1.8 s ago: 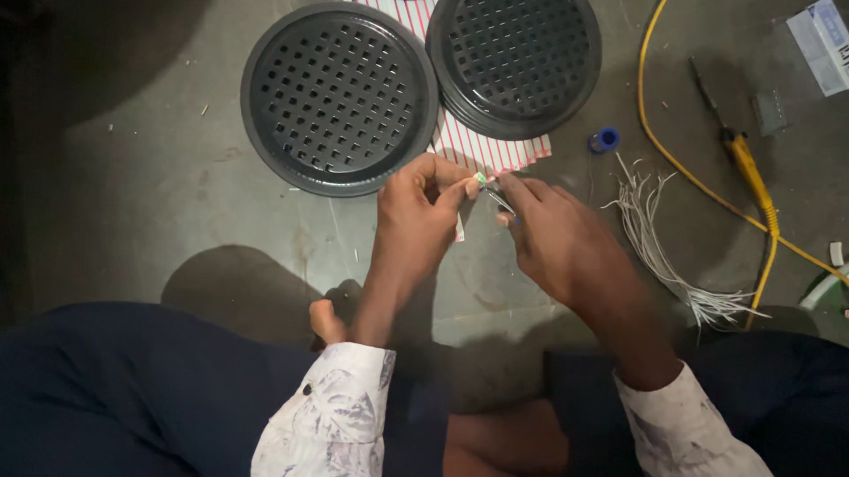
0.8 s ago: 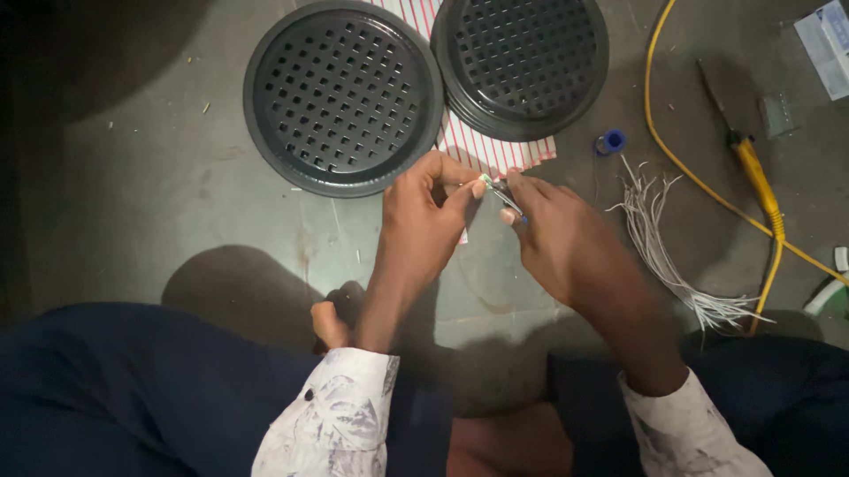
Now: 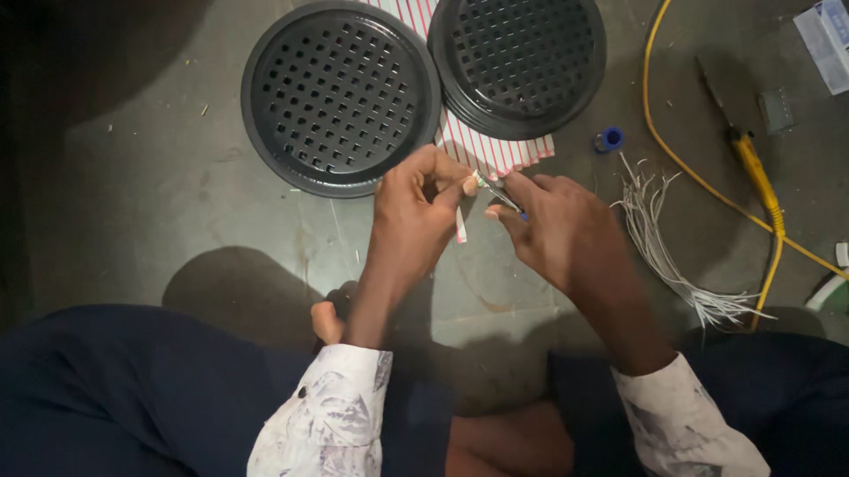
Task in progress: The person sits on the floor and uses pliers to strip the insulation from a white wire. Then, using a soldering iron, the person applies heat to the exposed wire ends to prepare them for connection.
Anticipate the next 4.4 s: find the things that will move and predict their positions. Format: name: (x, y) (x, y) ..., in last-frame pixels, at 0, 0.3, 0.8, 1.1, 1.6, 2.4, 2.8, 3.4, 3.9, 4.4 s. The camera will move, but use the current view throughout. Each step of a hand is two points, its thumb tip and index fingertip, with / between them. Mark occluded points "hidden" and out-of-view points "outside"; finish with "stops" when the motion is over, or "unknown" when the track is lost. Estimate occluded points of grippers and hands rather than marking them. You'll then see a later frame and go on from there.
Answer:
right hand: (494, 213)/(505, 184) (512, 217)/(508, 185) (529, 215)/(514, 178) (521, 219)/(507, 170) (507, 218)/(494, 175) (489, 213)/(494, 186) (523, 207)/(512, 175) (512, 219)/(499, 169) (511, 216)/(501, 160) (505, 223)/(499, 182)

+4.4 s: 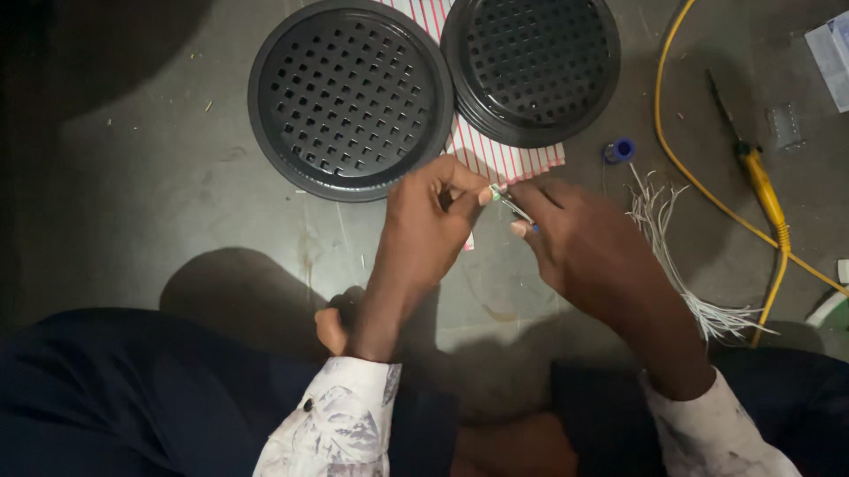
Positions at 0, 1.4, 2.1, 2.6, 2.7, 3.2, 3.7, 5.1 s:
left hand: (486, 190)/(482, 198) (487, 189)/(479, 196) (487, 192)/(479, 199) (487, 183)/(478, 187) (487, 185)/(477, 187) (485, 185)/(482, 187) (484, 183)/(487, 186) (477, 195)/(455, 170)
right hand: (518, 233)/(513, 191) (506, 225)/(517, 201) (517, 220)/(512, 178) (512, 227)/(506, 186) (515, 231)/(506, 182) (519, 227)/(501, 173) (530, 223)/(510, 164) (518, 228)/(504, 188)

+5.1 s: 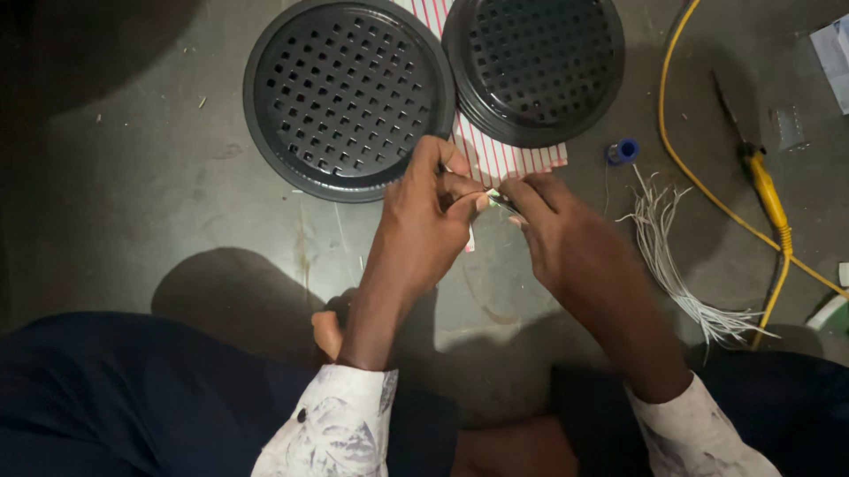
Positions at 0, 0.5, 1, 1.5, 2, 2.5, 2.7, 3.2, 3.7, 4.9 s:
blue-handled cutting pliers: (517, 212) (521, 210) (516, 214) (518, 209) (531, 215) (579, 213) (581, 219) (593, 228) stops
white and green flexible strip: (492, 197) (494, 196) (490, 201) (493, 201) (492, 202) (482, 211) (480, 219) (480, 216) (460, 203) (451, 198)
left hand: (480, 194)/(458, 168) (482, 193)/(460, 171) (478, 199)/(458, 170) (483, 199)/(461, 171) (477, 202)/(460, 176) (475, 213)/(484, 180) (481, 207)/(486, 180) (476, 220)/(491, 195) (416, 189)/(427, 185) (434, 194)/(302, 114)
right hand: (521, 228)/(507, 187) (517, 220)/(508, 184) (515, 226)/(505, 187) (522, 221)/(506, 180) (527, 212)/(521, 186) (578, 223)/(575, 185) (561, 234)/(588, 191) (493, 236)/(488, 246) (484, 240)/(497, 249) (459, 238)/(468, 223)

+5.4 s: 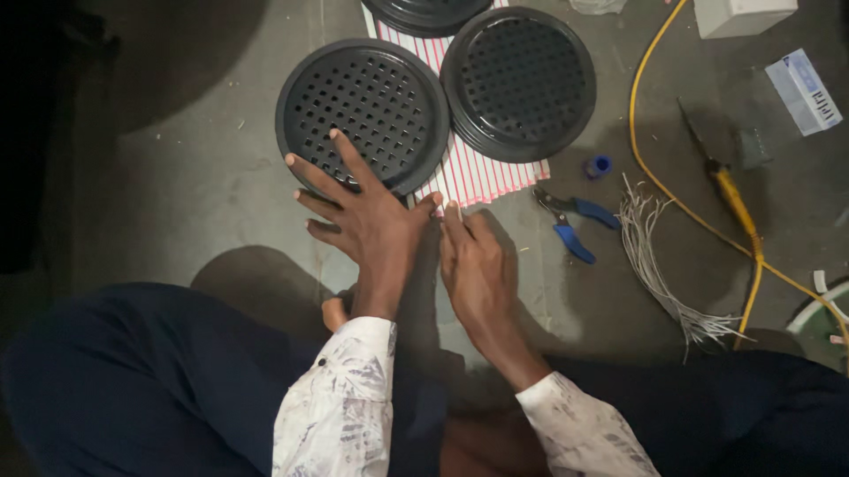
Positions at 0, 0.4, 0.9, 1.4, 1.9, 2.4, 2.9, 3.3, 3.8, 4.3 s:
right hand: (448, 234)/(448, 204) (443, 222)/(445, 205) (443, 214)/(452, 215) (444, 211)/(450, 226) (452, 207)/(449, 219) (450, 201)/(444, 207) (450, 203)/(446, 209) (442, 192)/(443, 206) (446, 201)/(452, 210) (454, 215)/(468, 224)

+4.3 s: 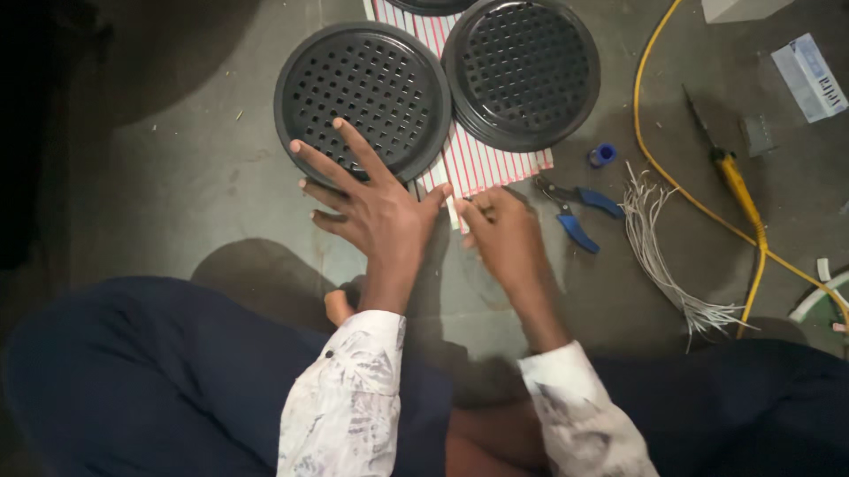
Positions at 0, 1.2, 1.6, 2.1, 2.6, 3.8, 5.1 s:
white and green flexible strip: (446, 189) (444, 191) (445, 190) (450, 174) (455, 176) (496, 179) (496, 179)
yellow soldering iron: (728, 170) (728, 170) (728, 170) (728, 170) (728, 170) (728, 170) (737, 155)
left hand: (450, 184)/(334, 120) (445, 188)/(334, 121) (444, 185)/(335, 121) (412, 191)/(343, 115) (418, 189)/(342, 111) (419, 169)/(380, 106) (554, 183)/(546, 162)
right hand: (461, 202)/(475, 212) (467, 226)/(465, 203) (467, 229)/(461, 203) (465, 249)/(451, 203) (469, 267)/(462, 212) (518, 280)/(520, 247) (766, 158)/(720, 159)

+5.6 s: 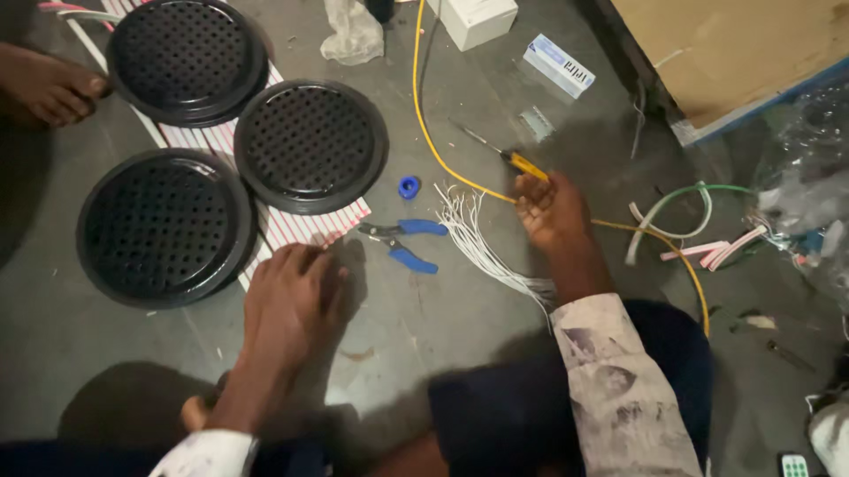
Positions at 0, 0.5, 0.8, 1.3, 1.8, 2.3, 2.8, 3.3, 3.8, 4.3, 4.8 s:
blue-handled cutting pliers: (401, 241) (401, 241) (401, 241) (401, 241) (401, 241) (399, 259) (505, 176) (605, 171) (602, 178) stops
yellow soldering iron: (525, 166) (535, 173) (535, 173) (535, 173) (535, 173) (535, 173) (535, 173) (535, 173) (537, 182) (649, 249) hidden
left hand: (343, 275)/(335, 259) (168, 450)/(157, 435) outside (404, 390)/(395, 367) (360, 282)/(364, 264) (411, 353)/(415, 316) (410, 346)/(415, 300) (409, 326)/(414, 303) (408, 330)/(411, 315) (419, 314)/(422, 301) (415, 306)/(415, 300)
right hand: (552, 172)/(543, 177) (665, 267)/(622, 260) outside outside (454, 269)/(459, 235) (398, 291)/(403, 242) (498, 196)/(527, 176) (602, 184)/(634, 170) (566, 186)/(544, 189) (728, 286)/(696, 269) (710, 441)/(682, 420)

